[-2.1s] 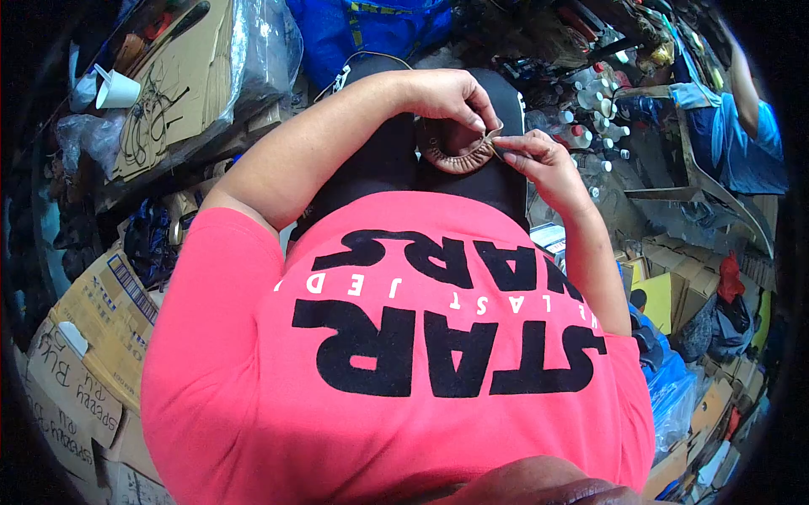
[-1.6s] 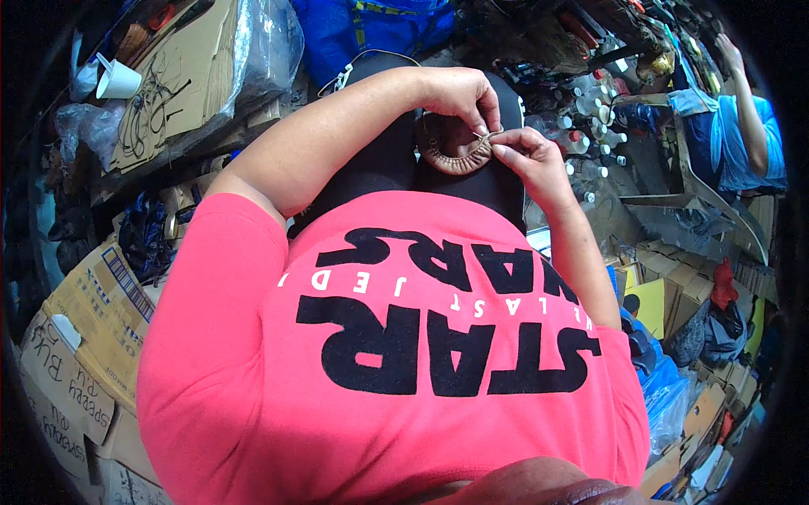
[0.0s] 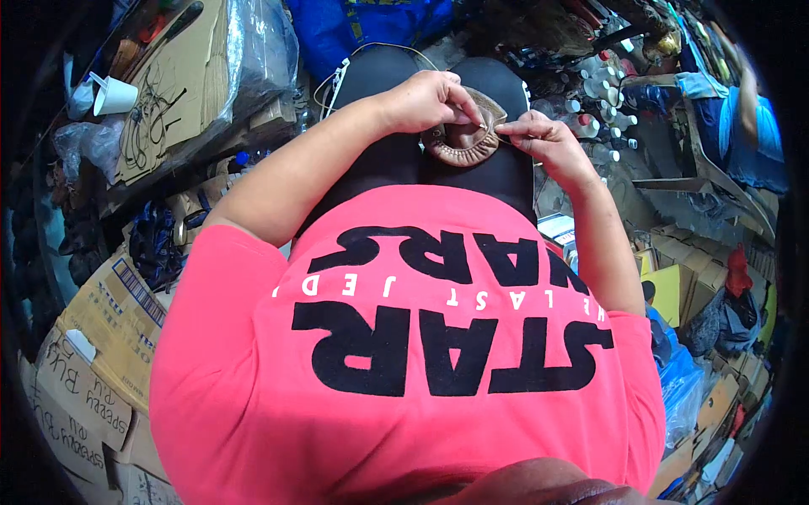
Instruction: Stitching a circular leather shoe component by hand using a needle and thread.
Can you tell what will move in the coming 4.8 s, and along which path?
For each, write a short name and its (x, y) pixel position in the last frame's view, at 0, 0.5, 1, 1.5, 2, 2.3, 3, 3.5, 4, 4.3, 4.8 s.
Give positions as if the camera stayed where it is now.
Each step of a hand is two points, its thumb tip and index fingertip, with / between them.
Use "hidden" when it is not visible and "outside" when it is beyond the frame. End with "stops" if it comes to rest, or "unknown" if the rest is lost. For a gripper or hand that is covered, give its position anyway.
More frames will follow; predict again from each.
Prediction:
brown leather shoe upper: (464, 135) (463, 125) (464, 131) (472, 127) (468, 133) (462, 126) (462, 114) (462, 114) (464, 121) stops
tan thread with needles: (489, 130) (474, 118) (491, 120) (508, 123) (533, 113) (496, 109) (482, 106) (480, 108) (510, 109) (500, 109) (497, 115)
left hand: (465, 122)/(477, 119) (457, 120)/(471, 111) (479, 120)/(480, 114) (470, 115)/(469, 109) (506, 116)/(486, 110) (473, 108)/(471, 105) (446, 26)/(467, 58) (126, 111)/(121, 109) (473, 102)/(480, 85) (484, 111)/(482, 104) (484, 112)/(494, 110)
right hand: (514, 143)/(499, 130) (505, 143)/(495, 122) (495, 125)/(498, 123) (517, 141)/(520, 140) (565, 113)/(567, 111) (513, 121)/(510, 115) (580, 47)/(560, 57) (662, 198)/(662, 193) (533, 118)/(524, 101) (518, 112)/(513, 103) (511, 130)/(507, 120)

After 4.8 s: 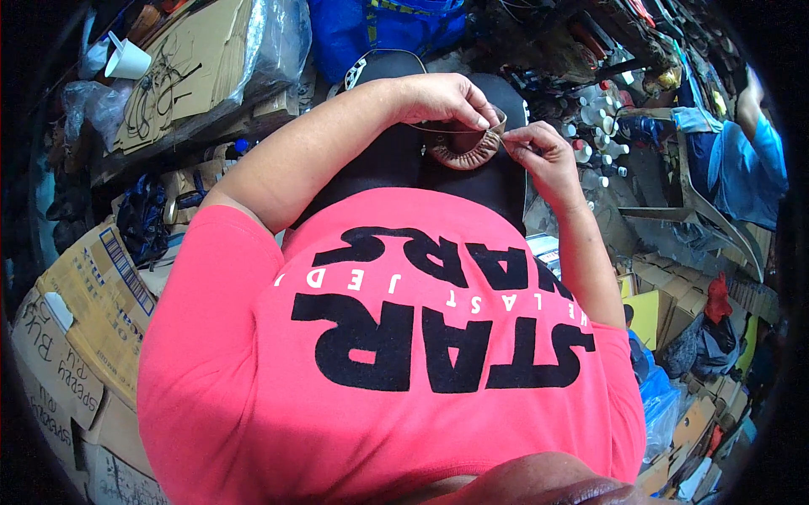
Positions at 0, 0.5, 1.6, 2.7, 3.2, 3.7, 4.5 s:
brown leather shoe upper: (464, 141) (461, 146) (463, 132) (470, 127) (473, 128) (462, 149) (458, 140)
tan thread with needles: (498, 134) (492, 140) (487, 127) (480, 127) (507, 161) (498, 164) (494, 150)
left hand: (486, 129)/(495, 129) (476, 142)/(494, 142) (422, 38)/(408, 73) (444, 167)/(453, 143) (467, 170)/(462, 151) (497, 145)/(488, 132) (482, 133)/(494, 133)
right hand: (510, 150)/(507, 140) (518, 146)/(505, 141) (569, 115)/(564, 144) (495, 132)/(504, 144) (500, 124)/(510, 129) (501, 176)/(516, 189) (514, 165)/(507, 155)

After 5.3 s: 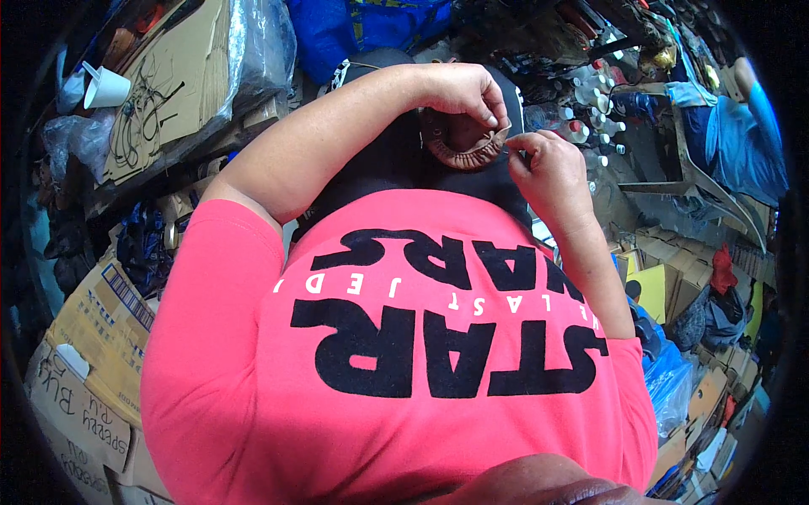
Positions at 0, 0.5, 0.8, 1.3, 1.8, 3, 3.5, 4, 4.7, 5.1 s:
tan thread with needles: (501, 141) (499, 138) (495, 134) (485, 130) (485, 132) (489, 135) (488, 130) (489, 134) (509, 138) (498, 132)
left hand: (492, 128)/(500, 127) (488, 132)/(502, 129) (485, 132)/(500, 129) (476, 112)/(496, 108) (451, 123)/(471, 118) (469, 124)/(482, 126) (467, 125)/(477, 119) (476, 130)/(482, 125) (466, 125)/(470, 122) (470, 127)/(469, 120)
right hand: (515, 155)/(514, 144) (517, 151)/(510, 139) (509, 149)/(503, 136) (509, 151)/(502, 137) (513, 156)/(500, 141) (510, 148)/(496, 136) (506, 139)/(496, 127) (497, 141)/(494, 133) (538, 159)/(537, 158) (520, 137)/(521, 132)

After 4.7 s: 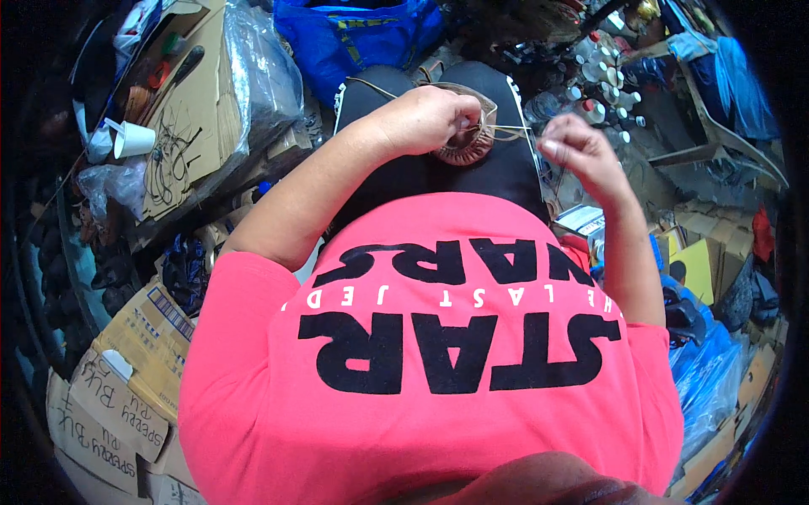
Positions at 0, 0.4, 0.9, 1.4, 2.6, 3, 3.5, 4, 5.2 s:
brown leather shoe upper: (470, 138) (468, 139) (460, 124) (460, 124) (460, 124) (459, 132) (462, 135) (464, 142) (463, 143)
tan thread with needles: (509, 129) (497, 126) (503, 129) (470, 132) (461, 125) (491, 117) (488, 130) (491, 136) (487, 138)
left hand: (464, 124)/(468, 121) (468, 125)/(467, 119) (363, 118)/(364, 114) (384, 104)/(385, 120) (352, 116)/(359, 87) (482, 122)/(478, 116) (481, 126)/(489, 119) (475, 127)/(494, 123) (479, 133)/(484, 126)
right hand: (542, 145)/(542, 145) (519, 126)/(520, 120) (561, 148)/(563, 148) (569, 99)/(552, 120) (608, 170)/(590, 151) (512, 117)/(505, 108) (507, 138)/(502, 127) (514, 133)/(503, 131) (511, 141)/(502, 133)

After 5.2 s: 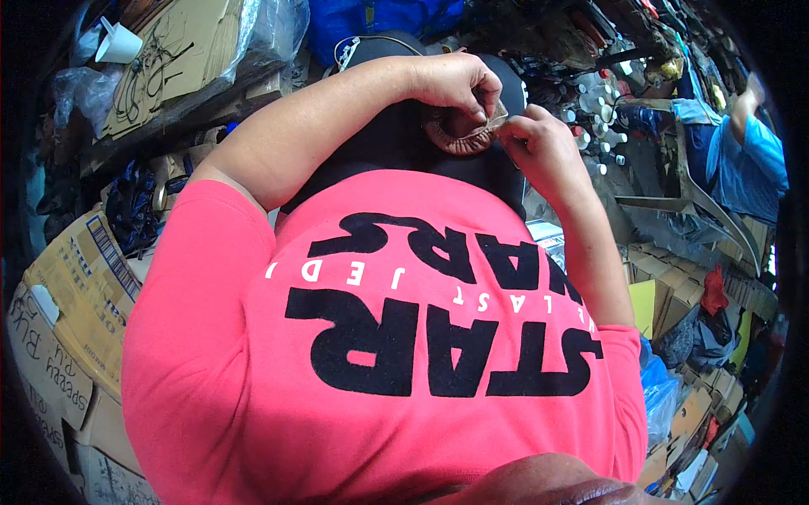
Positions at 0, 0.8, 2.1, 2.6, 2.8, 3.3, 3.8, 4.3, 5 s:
brown leather shoe upper: (461, 128) (466, 115) (464, 108) (464, 108) (464, 108) (463, 122) (463, 118) (460, 121) (460, 128)
tan thread with needles: (489, 129) (491, 121) (522, 114) (482, 111) (467, 93) (513, 142) (498, 117) (494, 123) (490, 129)
left hand: (478, 123)/(484, 117) (438, 107)/(440, 97) (445, 4)/(469, 45) (356, 29)/(365, 32) (354, 1)/outside (499, 106)/(487, 98) (488, 106)/(498, 105) (484, 115)/(497, 116) (485, 123)/(496, 124)
right hand: (509, 139)/(502, 128) (517, 159)/(508, 155) (585, 103)/(567, 104) (567, 153)/(556, 153) (582, 143)/(575, 135) (549, 145)/(554, 157) (519, 127)/(513, 119) (509, 138)/(509, 127) (510, 145)/(502, 135)

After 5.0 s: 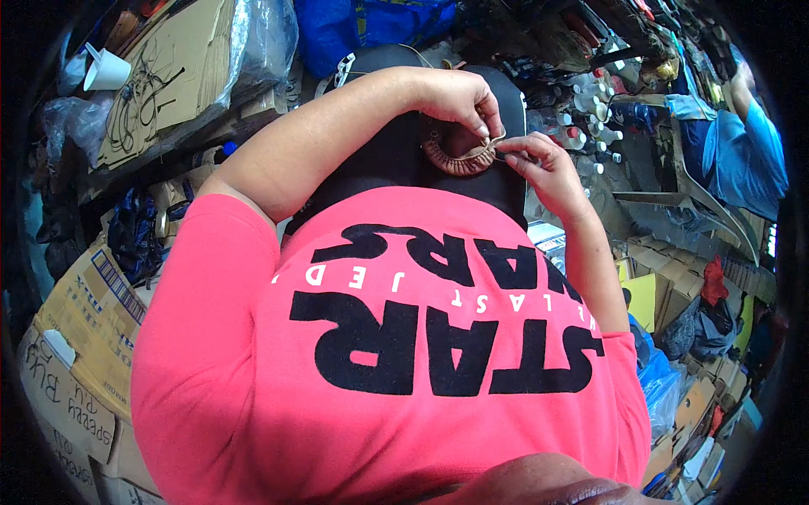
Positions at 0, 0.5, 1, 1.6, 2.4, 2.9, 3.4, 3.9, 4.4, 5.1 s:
brown leather shoe upper: (460, 144) (459, 145) (468, 137) (467, 138) (466, 141) (464, 143) (468, 141) (468, 142) (472, 147) (483, 133)
tan thread with needles: (489, 144) (485, 143) (470, 143) (478, 140) (482, 144) (487, 142) (482, 138) (499, 139) (514, 147) (516, 144)
left hand: (484, 138)/(495, 137) (475, 120)/(497, 120) (443, 135)/(451, 131) (448, 133)/(464, 130) (448, 133)/(466, 131) (463, 134)/(480, 134) (463, 141)/(473, 133) (465, 132)/(457, 125) (475, 135)/(474, 131) (491, 164)/(480, 139)
right hand: (509, 159)/(501, 148) (501, 156)/(498, 145) (502, 174)/(497, 154) (511, 164)/(497, 149) (512, 159)/(497, 147) (509, 155)/(494, 144) (498, 152)/(492, 138) (511, 146)/(515, 147) (544, 156)/(544, 158) (545, 142)/(547, 138)

